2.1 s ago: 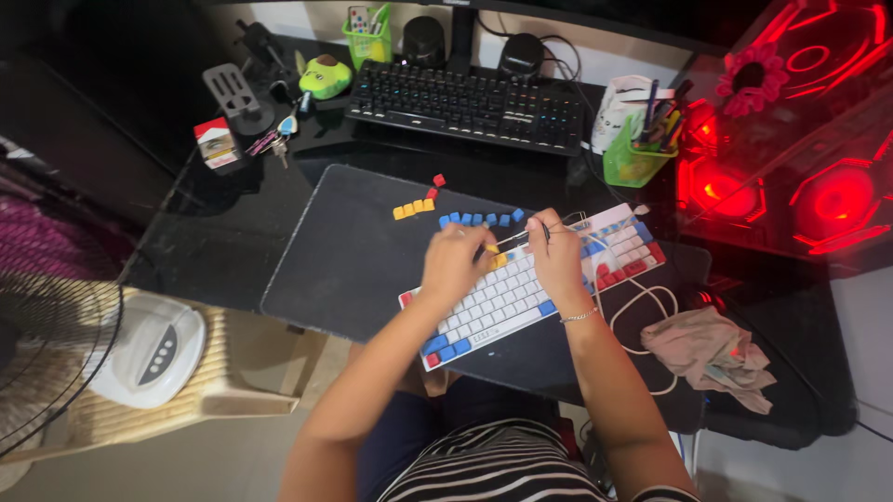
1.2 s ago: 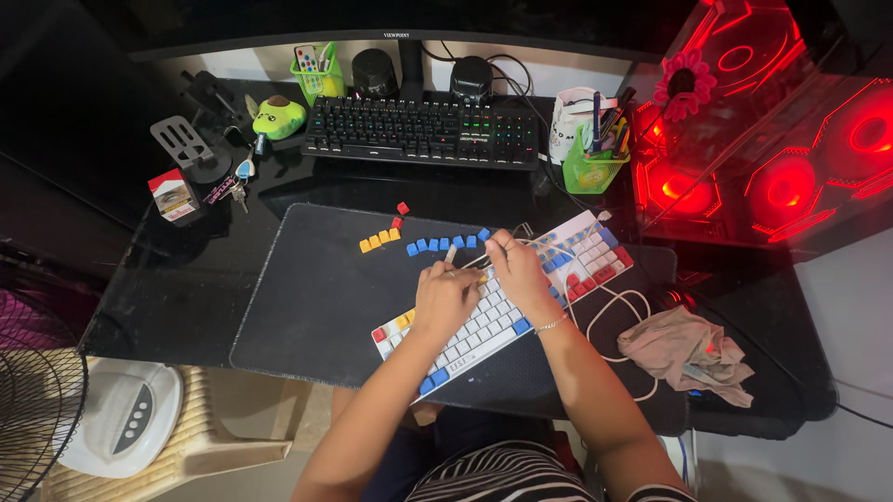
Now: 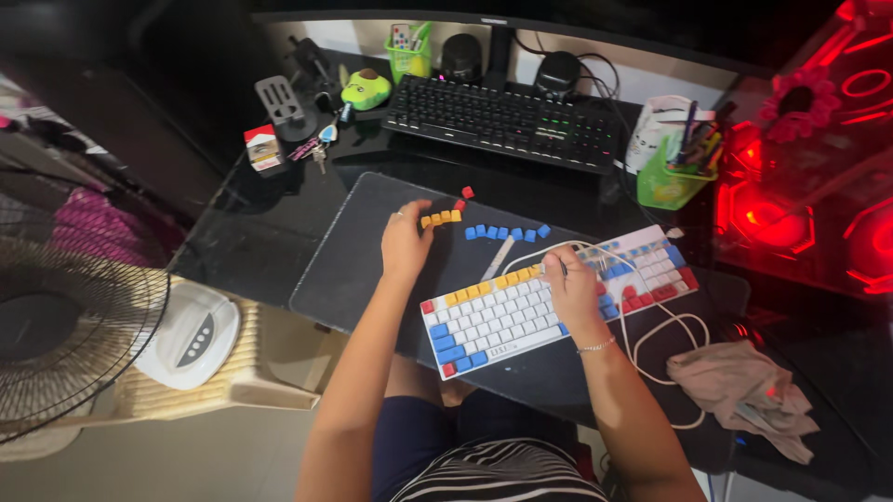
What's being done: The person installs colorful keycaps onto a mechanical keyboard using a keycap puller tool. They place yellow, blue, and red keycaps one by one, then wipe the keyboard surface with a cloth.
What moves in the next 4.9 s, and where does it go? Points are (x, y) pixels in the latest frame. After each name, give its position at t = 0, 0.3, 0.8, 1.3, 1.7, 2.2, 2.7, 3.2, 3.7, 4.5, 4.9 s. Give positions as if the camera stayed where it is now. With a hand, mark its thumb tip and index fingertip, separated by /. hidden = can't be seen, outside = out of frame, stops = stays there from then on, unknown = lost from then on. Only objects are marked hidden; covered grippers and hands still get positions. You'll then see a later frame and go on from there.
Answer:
black wire keycap puller: (572, 261) (568, 263) (616, 259) (609, 251) (609, 252) (569, 224) (597, 253) (606, 264) (620, 263) (612, 248) (592, 227)
yellow keycap: (426, 222) (423, 221) (535, 269) (550, 264) stops
yellow keycap: (435, 219) (435, 219) (435, 219) (435, 219) (435, 219) (435, 219) (435, 219) (436, 220) (494, 235) (566, 263) (564, 264)
left hand: (430, 227)/(426, 204) (421, 226)/(421, 210) (531, 271)/(527, 261) (548, 270)/(545, 261) (550, 272)/(552, 261) (540, 270)/(548, 269) (541, 276)/(549, 266) (440, 227)/(441, 209) (486, 240)/(483, 231) (558, 267)/(562, 261) (555, 267)/(563, 260)
right hand: (548, 257)/(546, 255) (544, 258)/(541, 260) (594, 242)/(585, 252) (577, 241)/(572, 250) (579, 239)/(573, 249) (548, 231)/(555, 238) (555, 255)/(556, 251) (579, 254)/(574, 261) (597, 250)/(587, 257) (586, 239)/(582, 248) (569, 230)/(574, 235)

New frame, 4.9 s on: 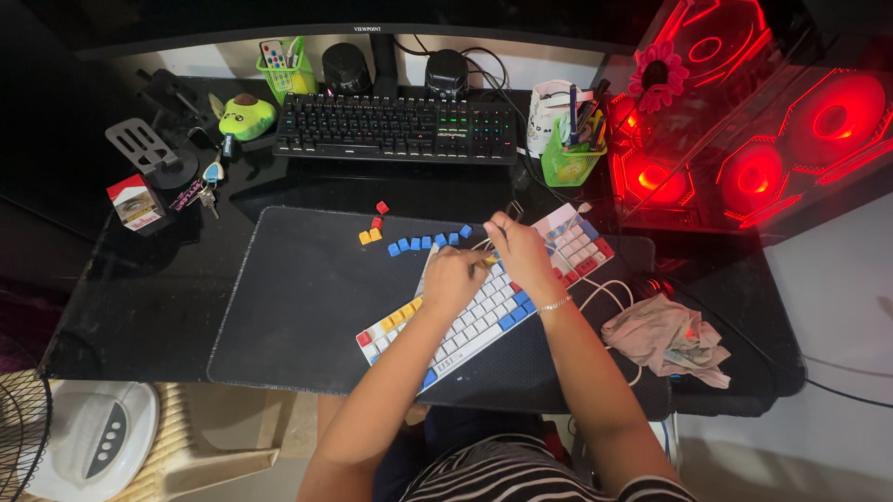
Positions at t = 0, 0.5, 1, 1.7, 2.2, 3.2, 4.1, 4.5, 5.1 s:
black wire keycap puller: (508, 219) (507, 227) (538, 244) (537, 241) (558, 229) (522, 219) (546, 239) (544, 238) (552, 238)
yellow keycap: (490, 259) (482, 266) (469, 277) stops
yellow keycap: (364, 237) (364, 237) (364, 237) (368, 235) (498, 252) hidden (488, 262) stops
left hand: (483, 265)/(489, 256) (483, 270)/(489, 263) (415, 252)/(418, 243) (375, 237)/(371, 228) (496, 255)/(498, 249) (494, 268)/(499, 260) (371, 229)/(371, 217) (374, 242)/(380, 231) (381, 239)/(381, 232)
right hand: (487, 226)/(493, 230) (485, 235)/(493, 240) (512, 237)/(511, 247) (509, 237)/(508, 246) (533, 222)/(529, 233) (500, 224)/(505, 232) (515, 229)/(513, 240) (514, 231)/(512, 241) (526, 227)/(521, 239)

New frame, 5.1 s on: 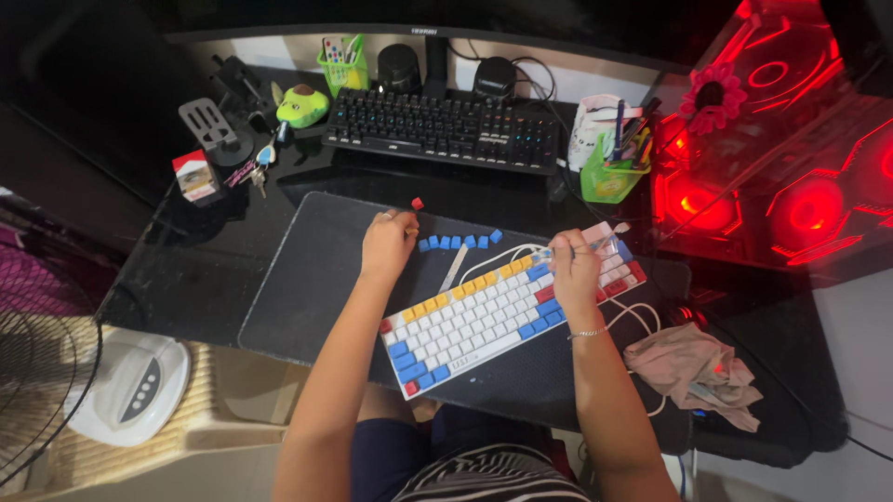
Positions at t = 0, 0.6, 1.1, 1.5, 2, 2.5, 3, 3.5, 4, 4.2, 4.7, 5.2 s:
white mechanical keyboard with colorful keys: (512, 310) (512, 310) (512, 310) (512, 310) (509, 302) (478, 313) (466, 314) stops
black wire keycap puller: (585, 251) (598, 238) (586, 235) (567, 226) (583, 239) (551, 271) (553, 249) (538, 226) (567, 246) (575, 244) (571, 238) (562, 241)
yellow keycap: (412, 231) (539, 252) (545, 250) (524, 258) (499, 269) stops
red keycap: (411, 218) (411, 218) (411, 218) (411, 218) (411, 218) (411, 218) (411, 218) (411, 218) (419, 225) (483, 244) (516, 258) (518, 258)
left hand: (413, 233)/(414, 226) (539, 256)/(537, 249) (538, 259)/(543, 250) (531, 261)/(542, 252) (548, 316)/(537, 251) (491, 346)/(508, 267) (417, 219)/(420, 209) (400, 226)/(403, 208) (421, 227)/(419, 220) (482, 254)/(481, 243) (511, 268)/(514, 241) (520, 264)/(518, 256)
right hand: (559, 236)/(552, 248) (571, 229)/(565, 239) (557, 226)/(555, 232) (544, 228)/(547, 232) (562, 230)/(561, 239) (530, 281)/(543, 264) (555, 263)/(560, 261) (537, 241)/(535, 246) (547, 241)/(536, 248) (559, 236)/(550, 251) (551, 237)/(544, 256) (537, 240)/(537, 246)

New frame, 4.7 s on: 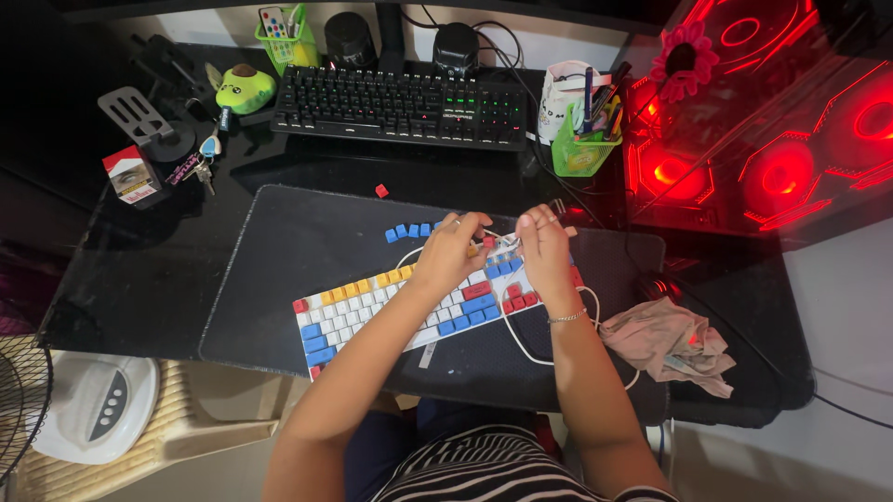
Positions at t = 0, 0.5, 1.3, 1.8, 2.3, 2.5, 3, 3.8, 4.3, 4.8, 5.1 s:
black wire keycap puller: (544, 218) (535, 220) (540, 218) (513, 224) (510, 229) (506, 226) (503, 241) (522, 221) (494, 213) (509, 231) (518, 229)
red keycap: (381, 191) (381, 191) (381, 191) (385, 187) (415, 186) (453, 212) (476, 252) (477, 252) (477, 258) (478, 250) (479, 248)
left hand: (485, 252)/(486, 224) (495, 247)/(492, 239) (494, 264)/(495, 241) (382, 194)/(390, 184) (417, 189)/(416, 175) (455, 218)/(456, 200) (480, 261)/(477, 239) stops
right hand: (524, 217)/(518, 237) (510, 221)/(510, 227) (518, 216)/(513, 230) (505, 243)/(512, 236) (507, 244)/(514, 240) (506, 243)/(506, 235) (501, 254)/(494, 239) (500, 222)/(499, 223) (479, 223)/(491, 223) (487, 230)/(500, 236) (495, 222)/(507, 230)

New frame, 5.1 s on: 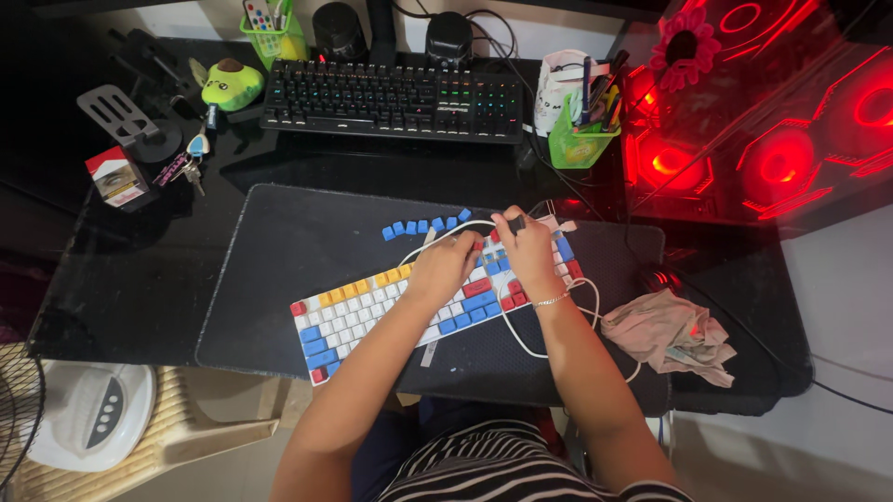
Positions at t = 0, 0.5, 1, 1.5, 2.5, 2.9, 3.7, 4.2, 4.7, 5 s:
black wire keycap puller: (518, 223) (515, 221) (513, 222) (520, 220) (503, 232) (533, 213) (499, 229) (511, 234) (501, 244) (498, 240)
red keycap: (494, 237) (494, 237) (494, 237) (494, 237) (511, 207) (518, 196) (486, 231) (484, 243) (472, 247) (472, 247)
red keycap: (479, 244) (476, 244) (475, 242) (453, 239) (473, 241) (480, 242) hidden hidden hidden hidden
left hand: (478, 251)/(474, 240) (476, 250)/(473, 240) (475, 248)/(472, 239) (454, 246)/(456, 237) (484, 250)/(472, 240) (479, 253)/(472, 242) (484, 248)/(476, 238) (477, 250)/(473, 223) (478, 257)/(461, 198) (482, 260)/(472, 204)
right hand: (494, 217)/(506, 225) (490, 221)/(501, 230) (489, 223)/(499, 232) (493, 219)/(500, 231) (481, 225)/(489, 233) (524, 211)/(522, 214) (486, 244)/(490, 235) (490, 240)/(490, 231) (477, 255)/(482, 243) (478, 252)/(487, 247)

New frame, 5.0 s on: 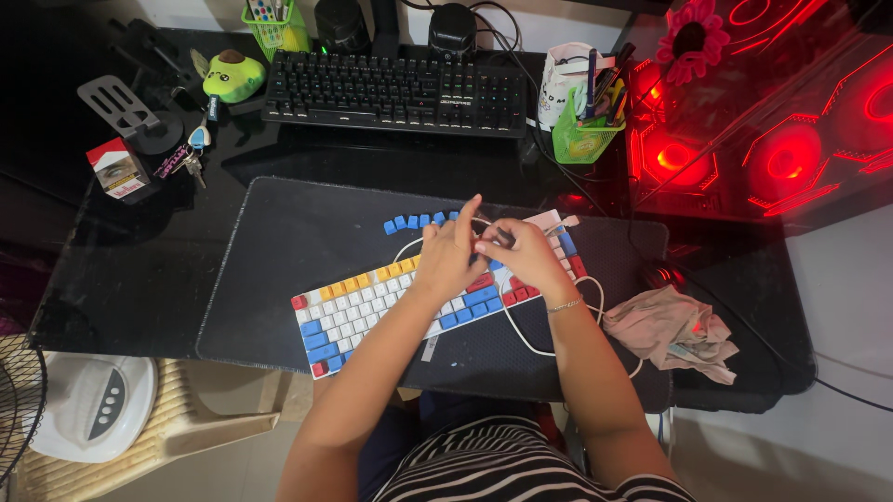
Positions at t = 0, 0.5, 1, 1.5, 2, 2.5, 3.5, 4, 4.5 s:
black wire keycap puller: (501, 236) (510, 234) (519, 225) (495, 327) (555, 190) (541, 195) (527, 194) (534, 196) (513, 196)
red keycap: (474, 243) (489, 239) (455, 203) (496, 234) (496, 222) (495, 232) stops
left hand: (484, 256)/(475, 199) (499, 249)/(492, 236) (462, 212)/(461, 197) (499, 247)/(496, 221) (497, 231)/(493, 222) (497, 236)/(498, 224) (496, 243)/(492, 235) (493, 234)/(489, 227) (496, 242)/(491, 230)
right hand: (481, 247)/(489, 243) (492, 240)/(496, 239) (513, 234)/(517, 219) (501, 324)/(492, 313) (540, 192)/(531, 200) (522, 195)/(517, 198) (508, 195)/(508, 207) (514, 195)/(512, 207) (494, 201)/(502, 206)

